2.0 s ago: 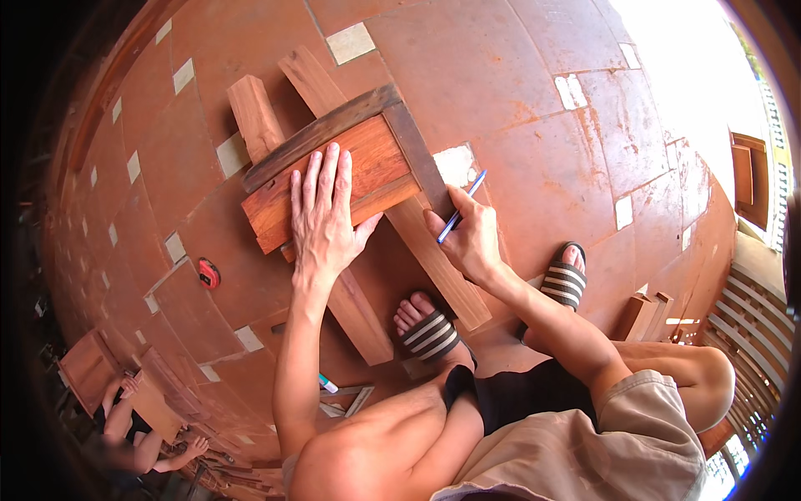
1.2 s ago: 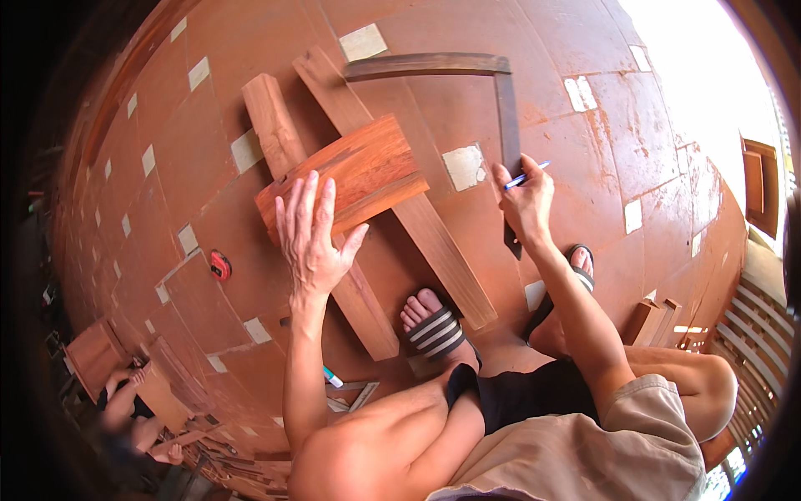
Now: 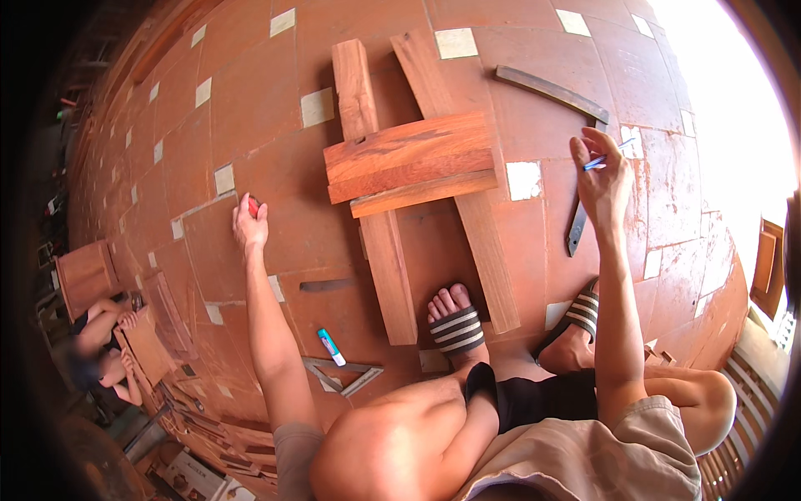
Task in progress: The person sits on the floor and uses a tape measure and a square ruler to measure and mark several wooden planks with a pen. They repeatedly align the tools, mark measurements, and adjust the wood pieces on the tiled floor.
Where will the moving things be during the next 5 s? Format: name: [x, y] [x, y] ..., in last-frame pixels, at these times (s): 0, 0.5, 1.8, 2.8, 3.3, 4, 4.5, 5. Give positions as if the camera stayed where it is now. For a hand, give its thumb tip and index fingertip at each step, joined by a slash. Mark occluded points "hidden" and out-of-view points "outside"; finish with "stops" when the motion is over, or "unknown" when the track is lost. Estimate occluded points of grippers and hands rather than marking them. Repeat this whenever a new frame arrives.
red tape measure: [253, 207] [397, 213] [349, 156] [345, 154] [276, 197] [304, 172] stops
blue pen: [603, 158] [453, 191] [523, 127] [535, 130] [574, 182] [556, 139] [552, 140] [560, 136]
left hand: [265, 204]/[247, 193] [406, 212]/[400, 175] [361, 151]/[357, 145] [362, 146]/[355, 143] [291, 182]/[287, 181] [323, 163]/[318, 157] stops
right hand: [575, 139]/[586, 129] [411, 202]/[413, 192] [488, 131]/[490, 128] [500, 126]/[500, 125] [556, 152]/[566, 135] [524, 124]/[522, 115] [523, 127]/[519, 116] [534, 119]/[539, 102]

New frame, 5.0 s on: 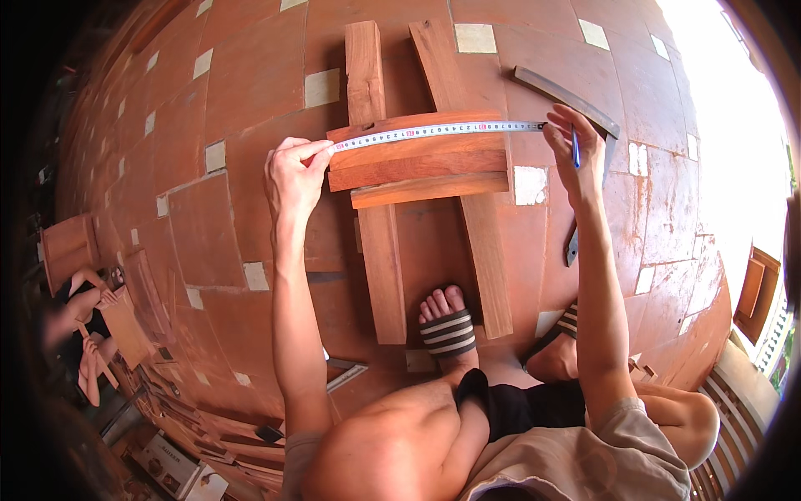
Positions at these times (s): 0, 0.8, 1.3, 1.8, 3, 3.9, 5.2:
red tape measure: [307, 160] [315, 154] [314, 154] [283, 173] hidden hidden [283, 232]
blue pen: [574, 144] [415, 99] [413, 100] [452, 231] [534, 109] [535, 110] [538, 139]
left hand: [328, 148]/[323, 141] [327, 145]/[325, 140] [328, 146]/[327, 141] [313, 152]/[311, 149] [330, 115]/[336, 127] [327, 114]/[335, 131] [327, 138]/[338, 148]
right hand: [550, 124]/[556, 108] [385, 122]/[388, 119] [384, 121]/[385, 118] [418, 246]/[416, 237] [494, 91]/[494, 106] [494, 90]/[495, 107] [501, 109]/[502, 117]

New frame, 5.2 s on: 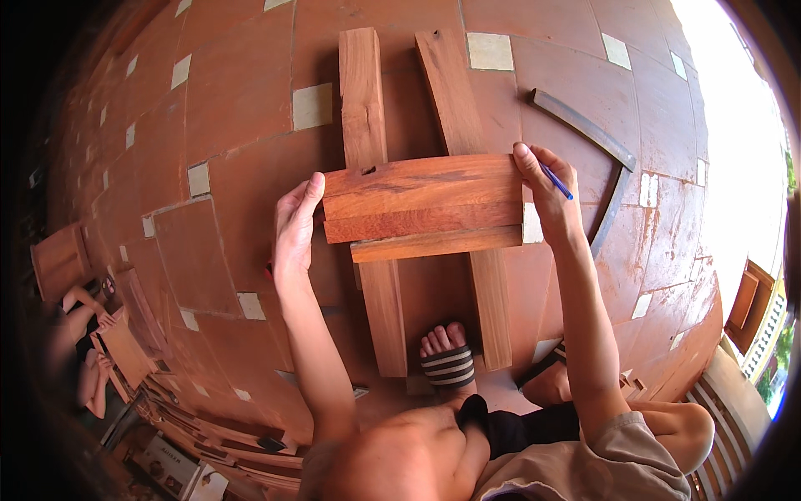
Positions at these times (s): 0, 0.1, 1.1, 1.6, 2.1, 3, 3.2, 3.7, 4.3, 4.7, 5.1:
red tape measure: [270, 268] [270, 268] [270, 268] [270, 268] [270, 268] [278, 260] [280, 259] [280, 255] [379, 314] [437, 291] [331, 195]
blue pen: [554, 180] [557, 188] [553, 199] [553, 189] [586, 241] [602, 246] [596, 244] [570, 256] [498, 306] [526, 284] [608, 188]
left hand: [320, 173]/[332, 177] [318, 179]/[334, 182] [317, 194]/[337, 192] [311, 172]/[303, 157] [421, 254]/[450, 145] [294, 221]/[243, 200] [292, 258]/[264, 240] [299, 250]/[280, 241] [393, 315]/[381, 277] [450, 286]/[444, 261] [345, 178]/[343, 160]
right hand: [518, 146]/[515, 148] [521, 152]/[519, 153] [525, 166]/[522, 164] [532, 149]/[525, 151] [580, 214]/[574, 207] [595, 217]/[590, 207] [586, 213]/[582, 203] [554, 223]/[552, 208] [468, 287]/[469, 263] [489, 276]/[491, 254] [585, 161]/[589, 147]

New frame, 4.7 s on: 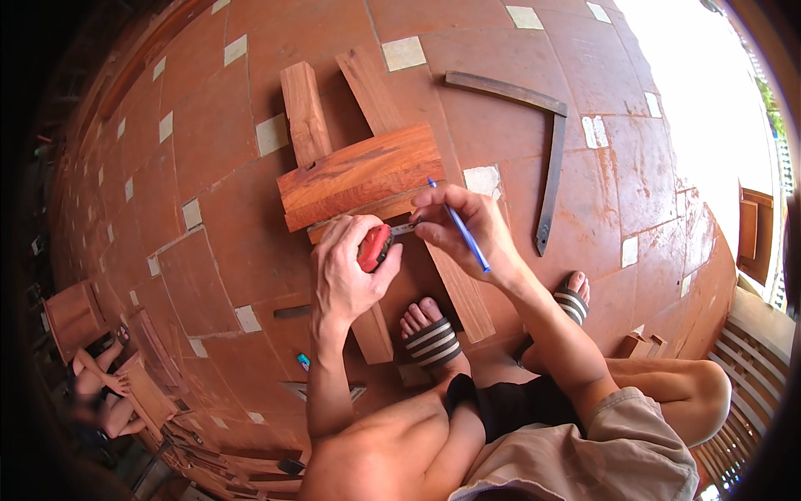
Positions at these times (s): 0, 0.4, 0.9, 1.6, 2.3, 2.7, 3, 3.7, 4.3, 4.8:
red tape measure: [374, 247] [286, 194] [285, 192] [285, 196] [285, 194] [286, 194] [286, 193] [287, 193] [228, 265] [324, 184]
blue pen: [461, 228] [534, 132] [525, 130] [474, 129] [467, 125] [465, 125] [466, 125] [463, 125] [557, 186] [473, 162]
left hand: [391, 245]/[379, 223] [299, 181]/[295, 168] stops
right hand: [421, 228]/[419, 208] [501, 113]/[503, 102] [495, 115]/[495, 104] [436, 136]/[439, 134] [430, 134]/[435, 130] [429, 135]/[432, 131] [429, 135]/[432, 131] [430, 134]/[434, 130] [543, 181]/[565, 172] [436, 160]/[439, 136]

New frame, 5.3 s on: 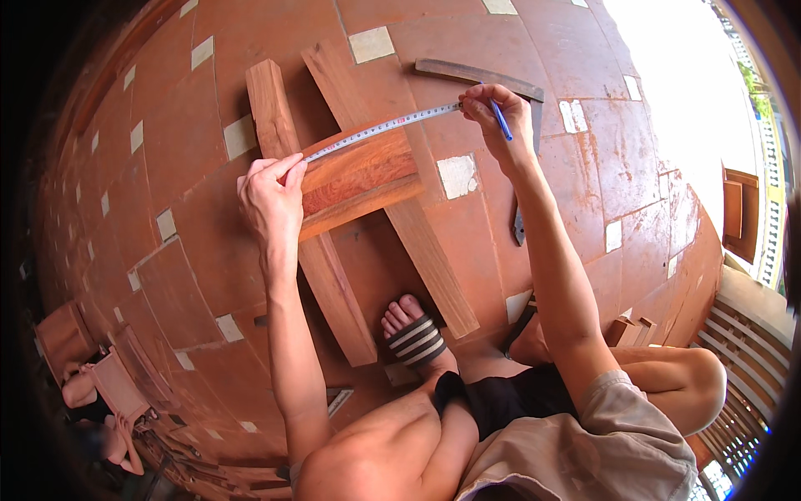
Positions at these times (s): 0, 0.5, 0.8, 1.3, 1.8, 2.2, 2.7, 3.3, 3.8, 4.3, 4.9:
dark L-shaped square ruler: [537, 119] [537, 119] [537, 119] [537, 119] [535, 117] [430, 99] [369, 140] [373, 146] [372, 145] [373, 146] [420, 131]
red tape measure: [280, 179] [280, 179] [280, 178] [268, 184] [223, 289] stops
blue pen: [498, 119] [515, 100] [449, 111] [538, 137] [542, 169] [462, 206] [413, 238] [414, 239] [414, 239] [416, 239] [454, 223]
left hand: [299, 164]/[292, 154] [298, 163]/[292, 155] [299, 162]/[291, 156] [283, 166]/[278, 160] [211, 263]/[211, 264] [214, 196]/[187, 178] [305, 144]/[305, 108] [310, 144]/[313, 108] [309, 145]/[313, 109] [311, 145]/[314, 107] [357, 122]/[355, 91]
right hand: [468, 99]/[465, 97] [476, 81]/[466, 79] [412, 118]/[413, 115] [506, 111]/[513, 99] [524, 160]/[528, 162] [438, 187]/[451, 169] [391, 223]/[408, 198] [395, 226]/[413, 202] [394, 226]/[411, 204] [393, 230]/[411, 206] [436, 216]/[452, 181]

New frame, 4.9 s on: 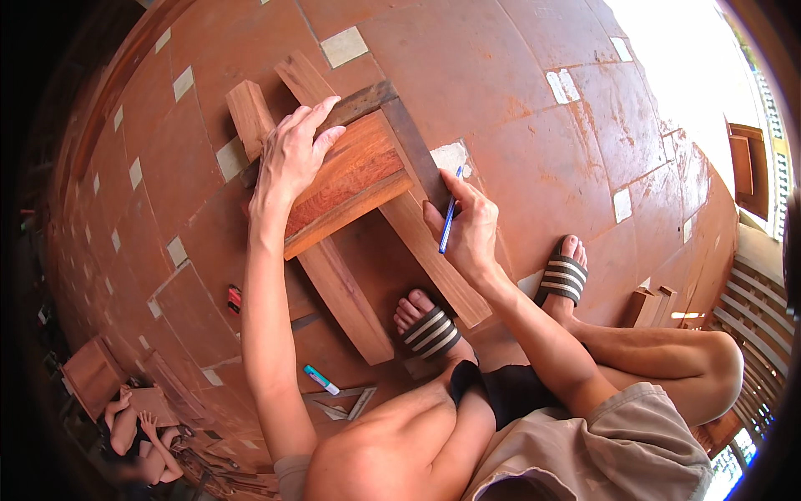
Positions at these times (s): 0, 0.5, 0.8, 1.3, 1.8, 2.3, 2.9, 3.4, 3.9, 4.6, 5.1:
dark L-shaped square ruler: [402, 125] [397, 129] [396, 128] [396, 128] [474, 86] [512, 89] [347, 130] [353, 145] stops
blue pen: [451, 213] [447, 216] [446, 217] [446, 215] [501, 173] [524, 149] [408, 237] [407, 239] [409, 239] [410, 236] [432, 145]
left hand: [338, 127]/[332, 97] [288, 199]/[247, 170] [315, 252]/[258, 250] [322, 238]/[271, 239] [265, 283]/[237, 293] [244, 286]/[223, 287] [273, 145]/[269, 98] [296, 155]/[290, 122] [317, 232]/[318, 127] stops
right hand: [431, 208]/[443, 171] [426, 212]/[435, 174] [428, 209]/[436, 173] [428, 210]/[437, 173] [477, 157]/[495, 137] [508, 138]/[526, 129] [380, 229]/[399, 191] [387, 235]/[401, 198] [391, 235]/[403, 201] [391, 235]/[402, 201] [405, 128]/[400, 118]

